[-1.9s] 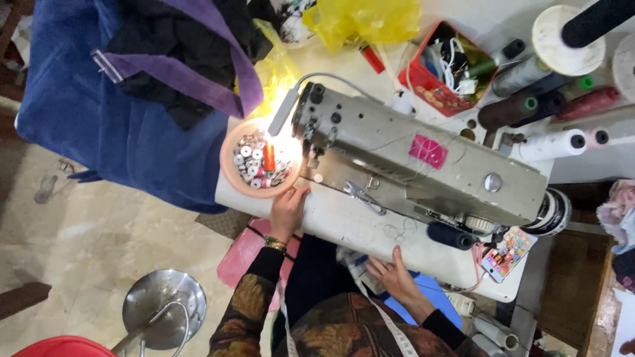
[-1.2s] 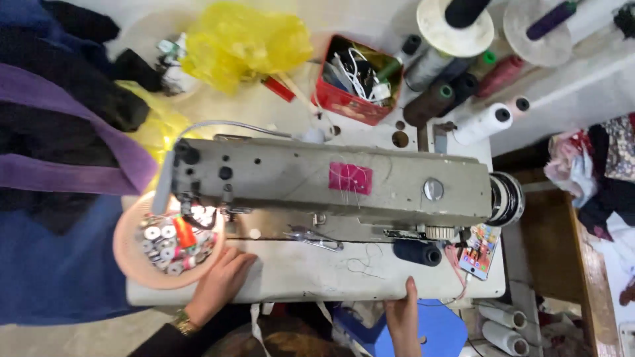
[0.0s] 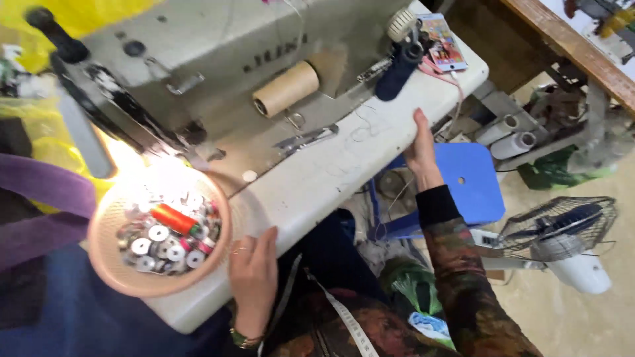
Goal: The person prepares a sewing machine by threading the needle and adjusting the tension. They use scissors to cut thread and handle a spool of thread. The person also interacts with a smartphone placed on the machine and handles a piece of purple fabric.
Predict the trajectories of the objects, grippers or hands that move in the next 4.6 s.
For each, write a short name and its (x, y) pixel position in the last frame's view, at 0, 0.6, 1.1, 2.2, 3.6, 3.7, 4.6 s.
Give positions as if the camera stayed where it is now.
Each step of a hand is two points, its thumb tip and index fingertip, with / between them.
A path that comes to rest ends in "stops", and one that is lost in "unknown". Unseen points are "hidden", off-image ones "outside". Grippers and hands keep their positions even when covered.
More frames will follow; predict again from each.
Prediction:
smartphone with white front: (440, 43) (440, 43) (440, 43) (442, 57) (450, 61) stops
left hand: (274, 236)/(274, 230) (268, 228)/(269, 225) (267, 231)/(270, 227) (276, 233)/(276, 238) (280, 227)/(281, 220) (277, 227)/(281, 220) (290, 228)/(291, 220)
right hand: (418, 111)/(410, 107) (460, 69)/(450, 61) (451, 61)/(469, 42) (439, 81)/(462, 56) (488, 45)/(467, 55) (478, 48)/(462, 50) (490, 36)/(477, 23)

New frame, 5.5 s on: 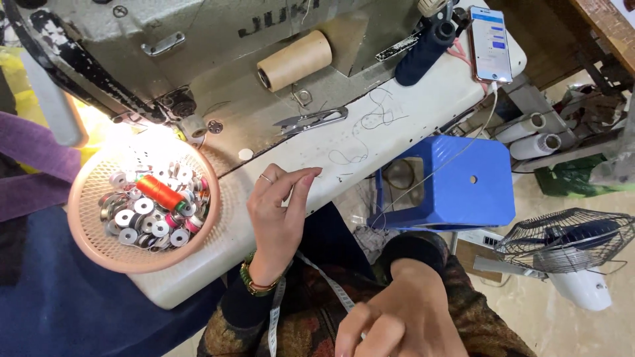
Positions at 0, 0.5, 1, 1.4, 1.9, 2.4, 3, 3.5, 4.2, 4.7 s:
thin black thread: (321, 170) (320, 154) (321, 156) (324, 157) (321, 160) (327, 160) (326, 161) (319, 169) (330, 183) (331, 185)
left hand: (308, 173)/(319, 169) (304, 155)/(316, 156) (316, 158)/(322, 157) (319, 158)/(317, 159) (313, 159)/(316, 164) (317, 159)/(323, 160) (316, 161)/(321, 163) (305, 165)/(308, 166) (327, 191)/(328, 189) (330, 198)/(328, 194)
right hand: (352, 215)/(337, 184) (337, 159)/(341, 140) (321, 154)/(322, 156) (325, 152)/(331, 161) (324, 158)/(325, 158) (330, 158)/(329, 153) (328, 158)/(330, 160) (330, 170)/(329, 171) (324, 173)/(327, 173) (323, 179)/(333, 173)

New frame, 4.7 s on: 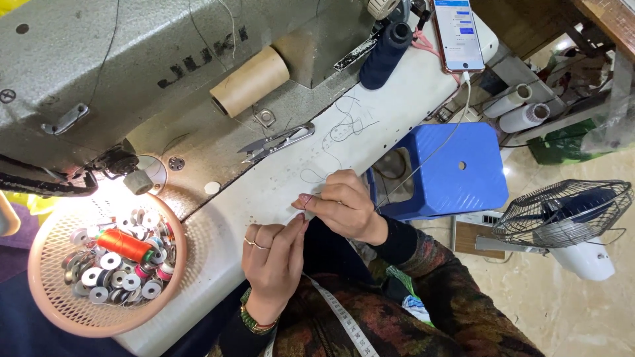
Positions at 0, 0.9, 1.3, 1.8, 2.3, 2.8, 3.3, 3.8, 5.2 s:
thin black thread: (303, 210) (293, 214) (295, 215) (290, 213) (251, 215) (254, 217) (299, 213) (295, 215) (312, 197)
left hand: (303, 223)/(300, 220) (282, 215)/(281, 212) (284, 216)/(287, 217) (251, 216)/(256, 218) (236, 222)/(237, 222) (239, 223)/(241, 222) (295, 216)/(296, 217) (286, 221)/(289, 220) (265, 205)/(259, 194)
right hand: (295, 203)/(302, 198) (298, 221)/(316, 222) (302, 217)/(321, 221) (328, 210)/(351, 198) (494, 29)/(475, 17) (484, 27)/(466, 21) (334, 213)/(324, 185) (302, 219)/(298, 214) (315, 191)/(315, 193)

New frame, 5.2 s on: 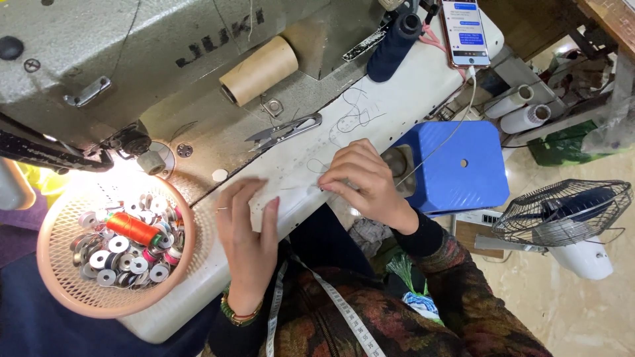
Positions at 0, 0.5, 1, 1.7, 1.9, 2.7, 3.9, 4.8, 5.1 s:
thin black thread: (316, 187) (305, 194) (308, 190) (306, 195) (302, 198) (274, 200) (270, 203) (288, 178) (271, 192)
left hand: (269, 195)/(263, 183) (299, 200)/(302, 189) (285, 196)/(292, 200) (294, 198)/(300, 200) (292, 199)/(297, 199) (265, 196)/(266, 199) (262, 197)/(259, 209) (275, 172)/(285, 178) (259, 188)/(269, 195)
right hand: (318, 181)/(318, 184) (307, 192)/(310, 192) (327, 180)/(326, 181) (309, 191)/(309, 191) (301, 201)/(299, 193) (479, 86)/(489, 70) (457, 72)/(475, 50) (425, 83)/(435, 59) (489, 71)/(497, 54)

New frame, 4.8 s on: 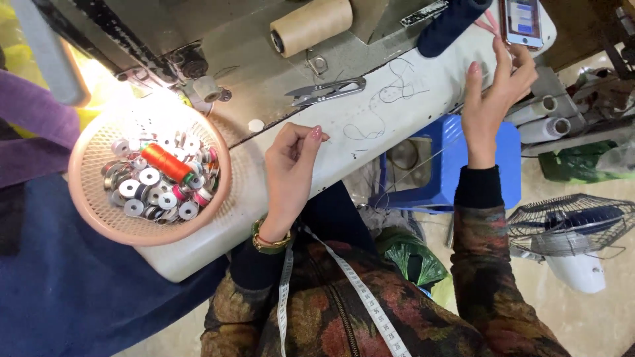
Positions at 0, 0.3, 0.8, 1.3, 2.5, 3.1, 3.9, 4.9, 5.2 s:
thin black thread: (328, 139) (308, 152) (313, 145) (325, 150) (291, 165) stops
left hand: (317, 130)/(325, 139) (297, 145)/(304, 154) (303, 138)/(311, 144) (315, 141)/(321, 149) (277, 157)/(285, 164) stops
right hand: (479, 63)/(492, 40) (541, 63)/(551, 47) (543, 43)/(551, 19) (309, 187)/(294, 163) (563, 43)/(549, 19) (555, 10)/(528, 0) (564, 12)/outside (545, 6)/outside outside

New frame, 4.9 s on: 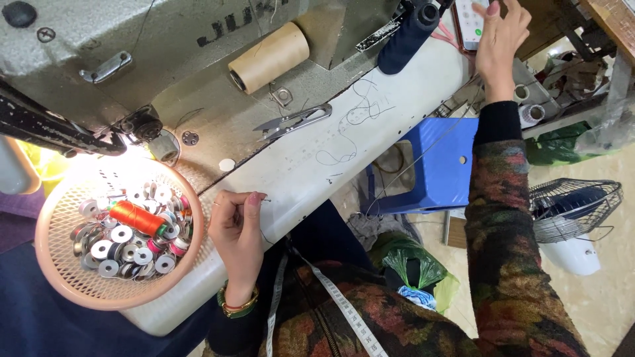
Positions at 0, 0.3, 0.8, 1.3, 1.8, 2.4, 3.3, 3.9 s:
thin black thread: (268, 199) (268, 200) (268, 201) (267, 201) (265, 200) (265, 197) (171, 306) hidden
left hand: (252, 194)/(263, 198) (252, 194)/(263, 198) (253, 195)/(263, 198) (254, 196)/(262, 199) (250, 194)/(260, 201) (252, 193)/(262, 198) outside outside
right hand: (495, 14)/(473, 1) outside outside (494, 12)/outside (507, 51)/(496, 31) (476, 56)/(482, 39) (342, 159)/(327, 164) (482, 132)/(472, 135)

